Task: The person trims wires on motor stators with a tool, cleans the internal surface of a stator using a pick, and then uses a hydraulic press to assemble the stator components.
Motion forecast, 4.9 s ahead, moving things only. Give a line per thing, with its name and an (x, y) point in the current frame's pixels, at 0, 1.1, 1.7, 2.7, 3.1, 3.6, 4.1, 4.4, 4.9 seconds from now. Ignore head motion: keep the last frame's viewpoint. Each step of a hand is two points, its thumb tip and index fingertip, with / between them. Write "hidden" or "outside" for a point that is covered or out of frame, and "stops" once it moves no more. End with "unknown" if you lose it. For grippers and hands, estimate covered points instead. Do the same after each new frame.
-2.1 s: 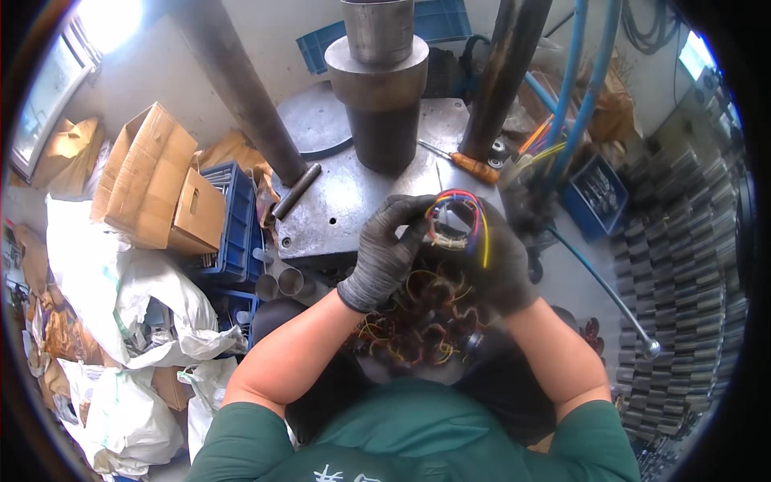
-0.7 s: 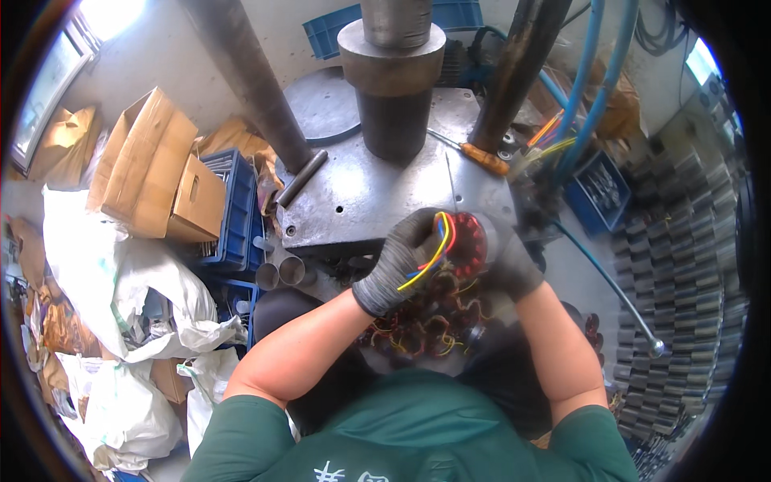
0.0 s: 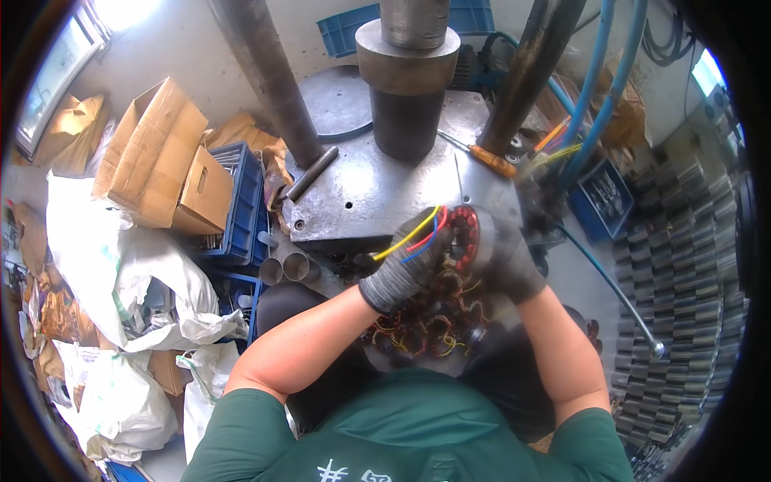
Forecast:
wound motor stator with coloured wires: (467, 239) (474, 228) (475, 231) (473, 241) (461, 237) (483, 232) (474, 241) (470, 228) (471, 233)
left hand: (451, 227)/(458, 224) (447, 223)/(453, 208) (459, 239)/(463, 226) (467, 244)/(458, 219) (454, 229)/(442, 211) (466, 269)/(467, 205) (456, 271)/(478, 237) (463, 268)/(475, 228) (458, 262)/(468, 209)
right hand: (463, 244)/(456, 224) (507, 216)/(470, 209) (493, 249)/(462, 217) (460, 270)/(469, 211) (480, 250)/(470, 203) (499, 224)/(466, 212) (481, 280)/(479, 207) (504, 242)/(499, 197) (485, 247)/(493, 205)

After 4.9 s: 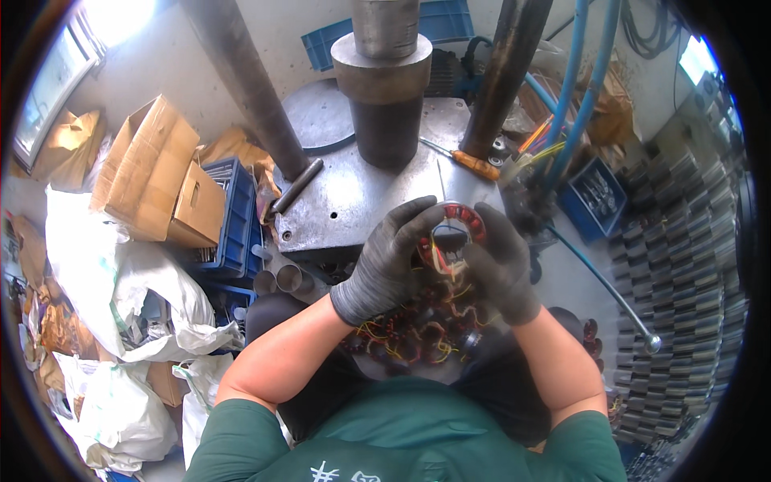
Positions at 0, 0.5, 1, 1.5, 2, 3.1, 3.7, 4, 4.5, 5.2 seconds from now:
wound motor stator with coloured wires: (452, 236) (418, 204) (354, 178) (368, 186) (392, 196) (401, 207) (376, 193) (373, 190) (376, 192) (367, 186)
thin metal pick: (441, 184) (441, 184) (441, 184) (438, 187) (484, 223) (478, 249) (481, 250) (471, 257) (466, 256) (469, 232)
left hand: (441, 266)/(445, 212) (403, 212)/(409, 186) (314, 169)/(381, 167) (319, 173)/(388, 170) (341, 183)/(401, 183) (353, 190)/(407, 192) (332, 179)/(388, 179) (333, 175)/(389, 175) (331, 180)/(391, 173) (314, 176)/(378, 167)
right hand: (466, 250)/(474, 208) (465, 242)/(464, 201) (460, 231)/(452, 221) (470, 203)/(472, 200) (481, 224)/(469, 215) (465, 243)/(462, 236) (472, 251)/(468, 247) (463, 258)/(459, 253) (463, 260)/(459, 252) (468, 230)/(462, 222)

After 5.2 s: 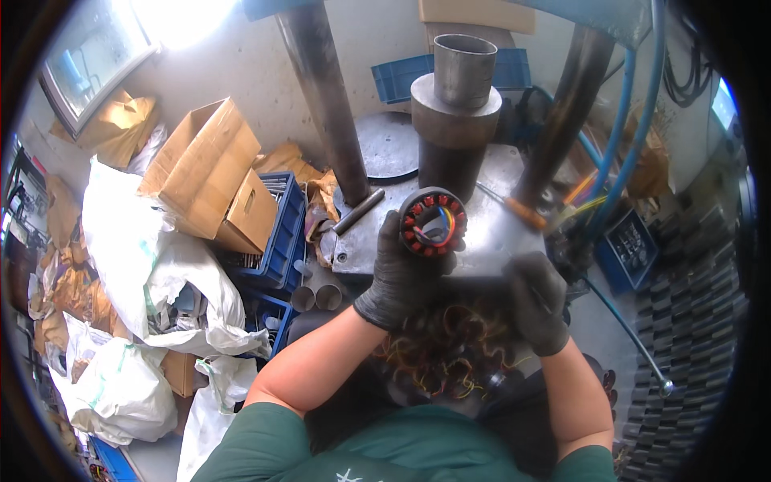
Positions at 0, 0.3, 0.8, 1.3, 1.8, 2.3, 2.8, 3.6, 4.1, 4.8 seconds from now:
wound motor stator with coloured wires: (434, 223) (430, 220) (424, 148) (455, 35) (465, 38) stops
thin metal pick: (518, 275) (483, 250) (492, 231) (492, 238) stops
shiny steel motor housing: hidden hidden hidden hidden hidden hidden hidden (300, 363) (284, 288) (354, 139)
blue press lever with metal knob: (629, 328) (629, 328) (629, 328) (629, 328) (629, 328) (629, 328) (629, 328) (629, 328) (638, 293) (645, 245)
left hand: (385, 206)/(442, 206) (398, 214)/(435, 204) (431, 177)/(393, 126) (466, 41)/(448, 25) (472, 54)/(449, 37) (472, 58)/(447, 36) (309, 224)/(308, 216) (316, 366)/(302, 369) (289, 299)/(281, 300) (324, 148)/(363, 123)
right hand: (516, 273)/(512, 266) (474, 274)/(483, 247) (477, 262)/(484, 250) (477, 255)/(482, 250) (473, 256)/(477, 248) (470, 258)/(476, 239) (546, 276)/(540, 260) (674, 344)/(681, 327) (702, 216)/(710, 198) (687, 200)/(688, 190)

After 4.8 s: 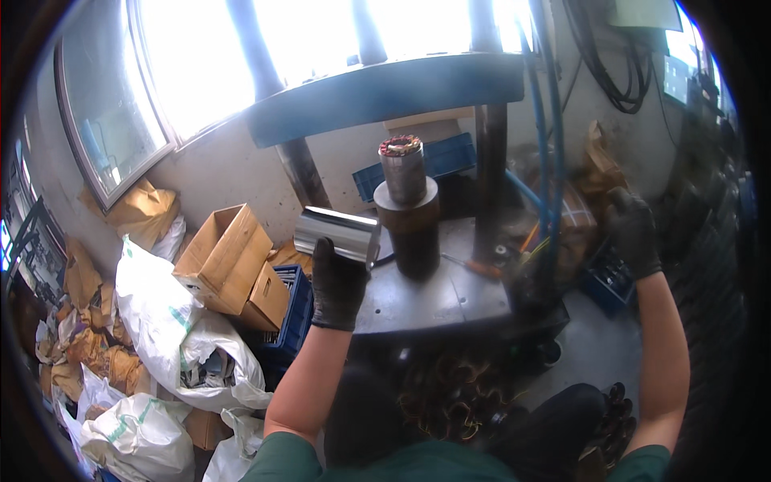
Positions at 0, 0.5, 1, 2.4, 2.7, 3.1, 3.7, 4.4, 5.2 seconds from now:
shiny steel motor housing: (337, 236) (366, 158) (391, 125) (392, 123) (395, 122) (397, 121) (399, 124) (398, 123) (398, 133)
blue press lever with metal knob: (587, 259) (580, 250) (578, 249) (581, 352) (580, 352) (580, 352) (576, 340) (582, 344) (576, 351)
left hand: (318, 243)/(342, 224) (408, 172)/(361, 136) (416, 143)/(380, 106) (418, 159)/(390, 145) (415, 161)/(390, 149) (420, 161)/(386, 145) (424, 165)/(385, 143) (424, 169)/(384, 141) (417, 157)/(392, 147)
right hand: (612, 205)/(612, 196) (604, 209)/(604, 187) (602, 209)/(604, 195) (583, 405)/(589, 398) (584, 405)/(592, 406) (589, 401)/(596, 402) (601, 379)/(602, 370) (598, 390)/(599, 380) (587, 405)/(595, 406)

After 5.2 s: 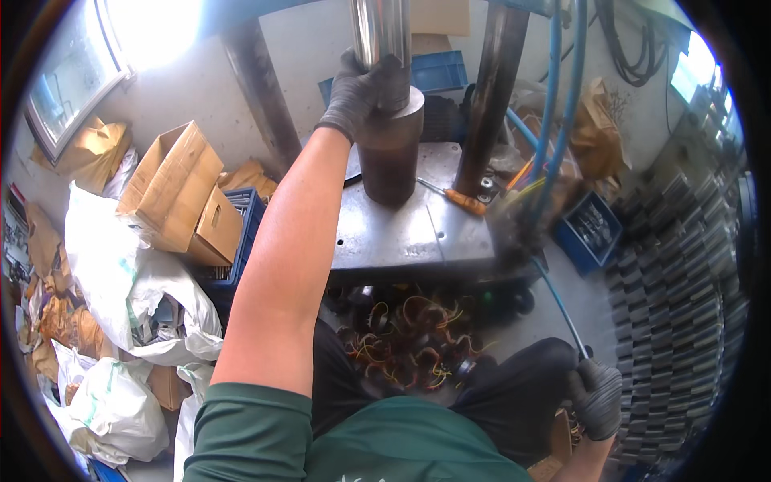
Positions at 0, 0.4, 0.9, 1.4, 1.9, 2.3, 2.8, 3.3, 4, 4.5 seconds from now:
dull grey steel tube: (393, 93) (393, 93) (393, 93) (393, 93) (393, 93) (393, 93) (393, 93) (393, 93) (394, 97) (377, 127)
shiny steel motor housing: (382, 33) (383, 38) (384, 46) (385, 53) (386, 58) (387, 59) (388, 61) (388, 62) (387, 62) (379, 89)
blue press lever with metal knob: (564, 313) (565, 313) (566, 311) (571, 309) (571, 311) (572, 311) (572, 309) (574, 308) (585, 241) (589, 243)
left hand: (403, 60)/(371, 50) (405, 63)/(372, 49) (405, 68)/(373, 55) (407, 67)/(378, 61) (405, 68)/(384, 66) (406, 71)/(388, 70) (406, 73)/(391, 70) (407, 72)/(393, 69) (410, 73)/(363, 50) (412, 118)/(386, 70)
right hand: (572, 376)/(579, 379) (575, 378)/(577, 372) (577, 379)/(577, 376) (582, 374)/(578, 359) (580, 378)/(575, 369) (584, 374)/(579, 365) (586, 374)/(580, 365) (590, 370)/(581, 357) (645, 205)/(641, 184) (628, 208)/(639, 186)

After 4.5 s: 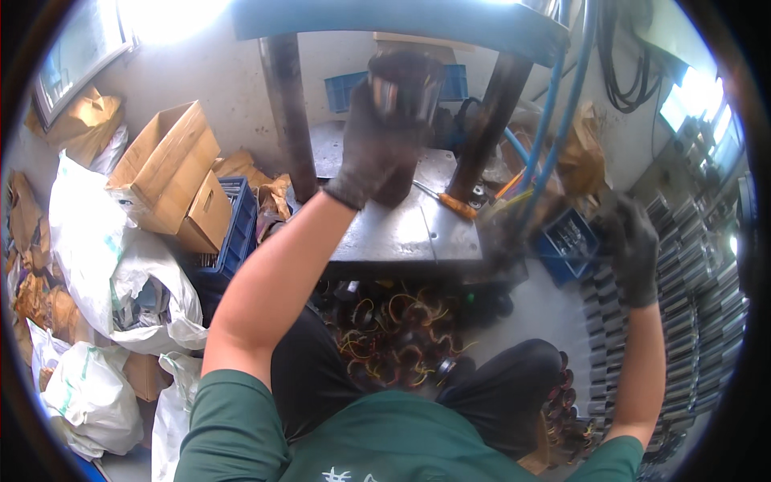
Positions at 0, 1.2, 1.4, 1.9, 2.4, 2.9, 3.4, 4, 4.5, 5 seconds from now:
wound motor stator with coloured wires: hidden hidden hidden hidden hidden hidden (408, 261) (550, 331) (580, 403) (578, 406)
dull grey steel tube: (399, 127) (402, 239) (407, 244) (409, 241) (414, 243) (418, 87) (404, 85) stops
shiny steel motor housing: (402, 92) (372, 223) (376, 225) (377, 220) (361, 210) (354, 213) (398, 277) (549, 334) (574, 406) (573, 409)
blue press lever with metal knob: (572, 249) (566, 298) stops
left hand: (430, 122)/(409, 76) (359, 206)/(343, 187) (355, 202)/(344, 186) (347, 191)/(335, 181) (339, 186)/(333, 183) (318, 174)/(321, 180) (408, 243)/(408, 233) (395, 308)/(409, 299) (363, 326)/(381, 326) (344, 322)/(353, 316)
right hand: (610, 219)/(621, 201) (380, 261)/(389, 206) (379, 263)/(393, 205) (389, 252)/(390, 207) (413, 268)/(429, 213) (407, 97)/(430, 76) (413, 255)/(409, 245) (554, 327)/(554, 326) (575, 408)/(572, 407) (576, 407)/(571, 408)

